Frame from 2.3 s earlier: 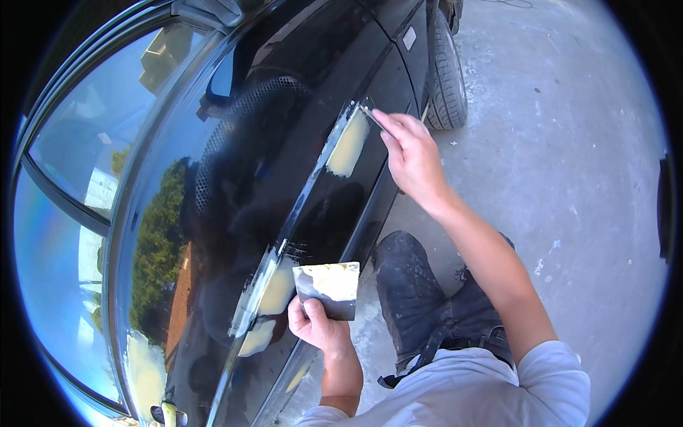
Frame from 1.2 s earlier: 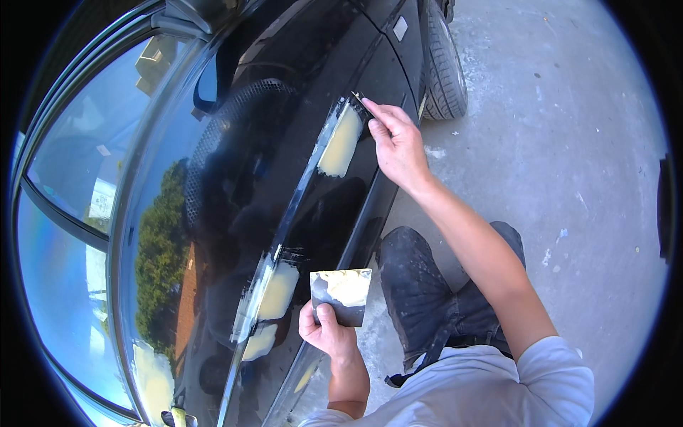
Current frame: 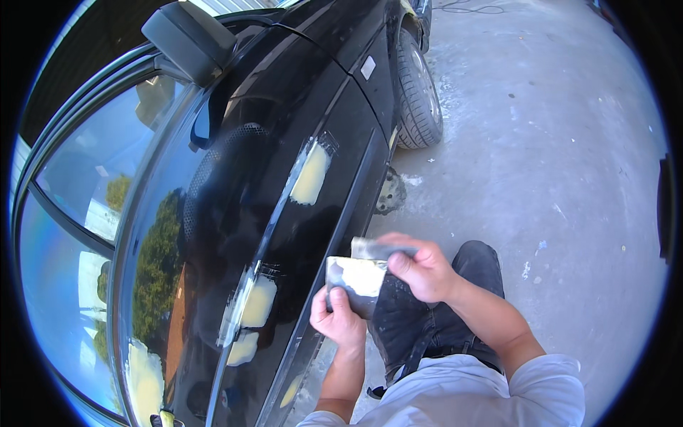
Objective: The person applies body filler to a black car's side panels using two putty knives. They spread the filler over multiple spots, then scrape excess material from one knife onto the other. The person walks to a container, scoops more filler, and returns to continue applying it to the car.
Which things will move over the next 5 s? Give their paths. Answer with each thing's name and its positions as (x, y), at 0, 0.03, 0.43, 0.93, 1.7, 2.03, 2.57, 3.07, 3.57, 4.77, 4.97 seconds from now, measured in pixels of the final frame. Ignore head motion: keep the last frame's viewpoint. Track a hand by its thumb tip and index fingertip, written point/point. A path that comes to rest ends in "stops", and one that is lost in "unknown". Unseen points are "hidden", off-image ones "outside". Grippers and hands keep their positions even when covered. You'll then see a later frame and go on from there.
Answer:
rectangular metal putty knife: (355, 284) (349, 287) (405, 301) (417, 288) (400, 272) (392, 273) (369, 249) (392, 266) (407, 230) hidden hidden
stained dark metal putty knife: (380, 250) (377, 259) (370, 272) (404, 243) (443, 275) (445, 288) (417, 261) (412, 258) (450, 229) hidden hidden
left hand: (335, 287)/(338, 282) (329, 290)/(332, 284) (380, 295)/(383, 290) (395, 281)/(398, 276) (383, 269)/(384, 263) (373, 267)/(374, 260) (366, 277)/(360, 255) (406, 297)/(397, 282) (402, 252)/(397, 237) unknown
right hand: (391, 250)/(370, 243) (388, 260)/(368, 253) (382, 262)/(374, 260) (409, 234)/(393, 242) (423, 247)/(401, 256) (412, 261)/(398, 272) (425, 241)/(418, 242) (412, 236)/(405, 237) (450, 206)/(442, 207) unknown

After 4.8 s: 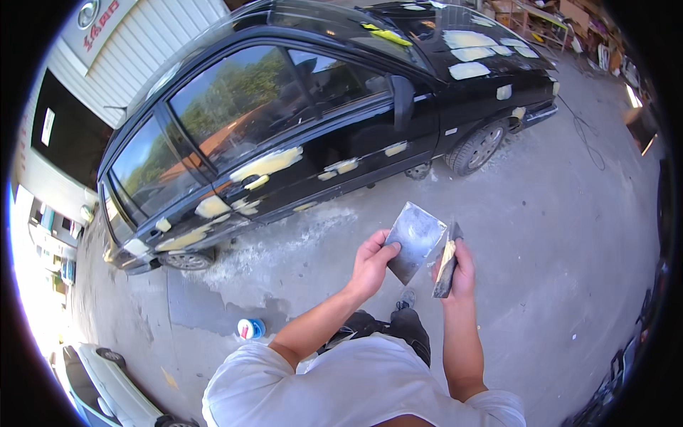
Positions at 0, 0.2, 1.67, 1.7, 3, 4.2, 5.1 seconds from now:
rectangular metal putty knife: (414, 241) (393, 289) (246, 400) (248, 397) (257, 409) (258, 408) (269, 404)
stained dark metal putty knife: (447, 262) (395, 321) (297, 392) (294, 390) (288, 409) (291, 416) (304, 421)
left hand: (399, 244)/(405, 243) (379, 275)/(388, 283) (244, 405)/(245, 396) (245, 403)/(245, 392) (267, 416)/(273, 414) (266, 412)/(274, 409) (274, 411)/(281, 409)
right hand: (461, 235)/(448, 235) (404, 277)/(391, 273) (305, 399)/(295, 387) (306, 395)/(294, 382) (282, 418)/(281, 410) (284, 417)/(274, 405) (293, 415)/(300, 416)

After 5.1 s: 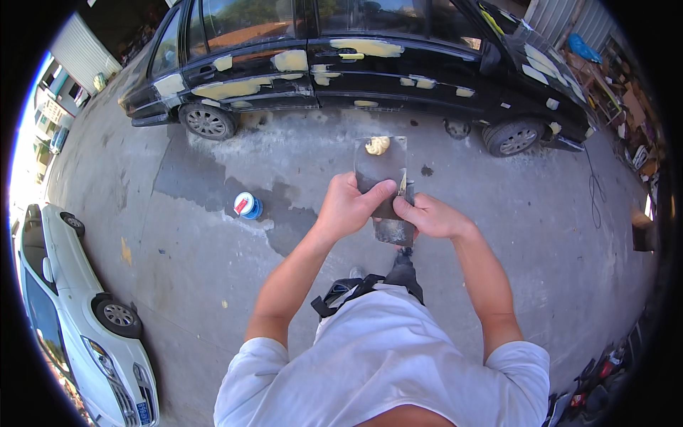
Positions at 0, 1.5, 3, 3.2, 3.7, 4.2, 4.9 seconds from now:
rectangular metal putty knife: (381, 173) (339, 173) (328, 154) (352, 168) (354, 156) (348, 171) (375, 192)
stained dark metal putty knife: (396, 223) (386, 178) (410, 184) (410, 177) (403, 180) (407, 166) (437, 159)
left hand: (387, 182)/(387, 188) (362, 185)/(350, 171) (342, 161)/(342, 161) (366, 172)/(367, 174) (367, 166)/(366, 173) (369, 184)/(362, 170) (374, 194)/(373, 193)
right hand: (393, 205)/(387, 220) (424, 172)/(437, 145) (401, 195)/(402, 196) (407, 179)/(405, 167) (407, 175)/(397, 174) (430, 167)/(430, 148) (447, 157)/(436, 149)

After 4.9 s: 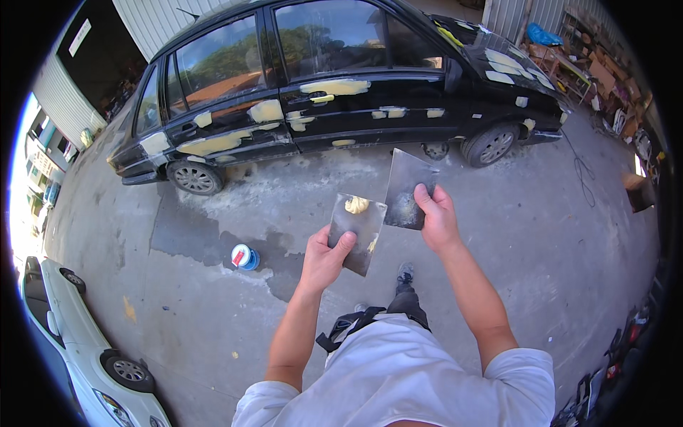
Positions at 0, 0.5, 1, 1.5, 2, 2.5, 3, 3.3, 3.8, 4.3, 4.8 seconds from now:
rectangular metal putty knife: (356, 232) (332, 209) (322, 207) (351, 230) (349, 233) (348, 237) (339, 230) stops
stained dark metal putty knife: (410, 190) (393, 216) (402, 209) (377, 223) (368, 230) (371, 223) (374, 222) (366, 234) (363, 233) (363, 226) (373, 225)
left hand: (355, 234)/(355, 233) (327, 203)/(337, 201) (307, 208)/(320, 204) (369, 253)/(354, 230) (364, 260)/(357, 233) (360, 259)/(358, 244) (349, 248)/(347, 236) (354, 247)/(353, 237) (357, 250)/(354, 238) (363, 260)/(365, 245) (361, 256)/(354, 237)
right hand: (418, 186)/(408, 180) (400, 204)/(387, 197) (408, 195)/(400, 197) (386, 204)/(377, 203) (373, 205)/(363, 205) (377, 203)/(368, 201) (379, 202)/(369, 202) (375, 211)/(364, 209) (372, 209)/(362, 208) (375, 206)/(365, 205) (377, 211)/(374, 202)

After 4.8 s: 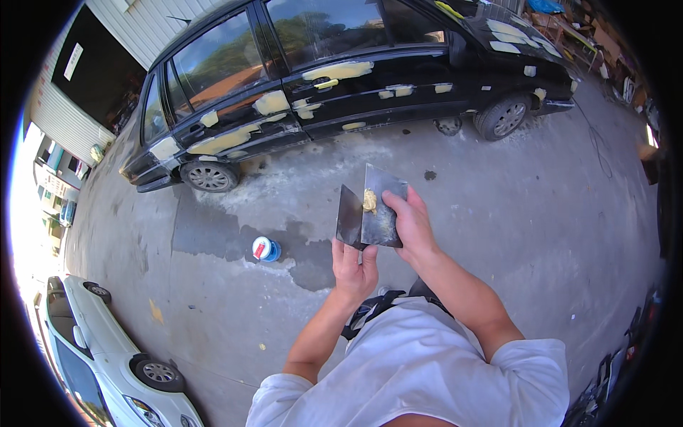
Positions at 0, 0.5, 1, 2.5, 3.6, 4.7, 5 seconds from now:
rectangular metal putty knife: (350, 218) (353, 214) (340, 237) (332, 244) (281, 258) (345, 243) (326, 228)
stained dark metal putty knife: (384, 207) (389, 205) (361, 238) (401, 210) (371, 223) (373, 213) (378, 212)
left hand: (373, 241)/(364, 222) (346, 234)/(346, 220) (354, 222)/(368, 219) (342, 225)/(355, 236) (288, 237)/(293, 248) (333, 231)/(328, 235) (303, 216)/(313, 219)
right hand: (387, 192)/(383, 184) (395, 184)/(384, 177) (365, 217)/(356, 214) (408, 191)/(398, 190) (371, 203)/(364, 205) (379, 214)/(366, 210) (392, 192)/(372, 196)

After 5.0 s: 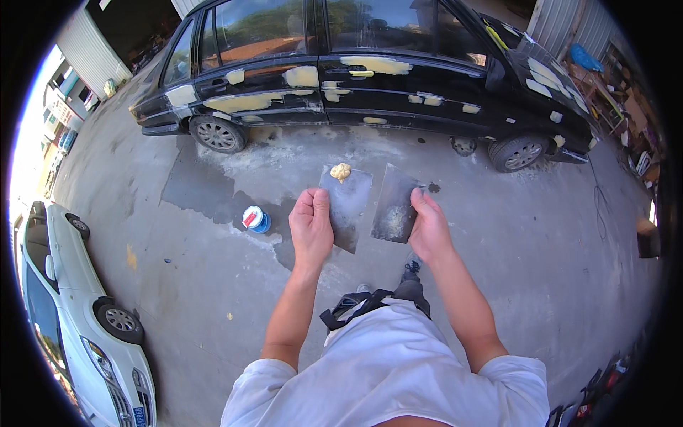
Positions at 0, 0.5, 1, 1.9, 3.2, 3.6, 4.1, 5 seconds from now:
rectangular metal putty knife: (345, 207) (380, 213) (366, 228) (368, 214) (380, 241) (362, 221) (356, 207) (359, 217)
stained dark metal putty knife: (397, 205) (404, 221) (409, 187) (421, 219) (405, 192) (405, 202) (401, 222) (403, 216)
left hand: (325, 190)/(333, 196) (369, 200)/(371, 196) (359, 216)/(358, 215) (357, 200)/(363, 195) (358, 217)/(372, 225) (338, 199)/(352, 205) (338, 194)/(344, 197) (345, 202)/(355, 209)
right hand: (417, 189)/(394, 188) (415, 195)/(387, 191) (432, 184)/(415, 178) (408, 200)/(392, 208) (413, 207)/(410, 196) (414, 215)/(408, 204) (409, 211)/(404, 217) (410, 194)/(401, 194)

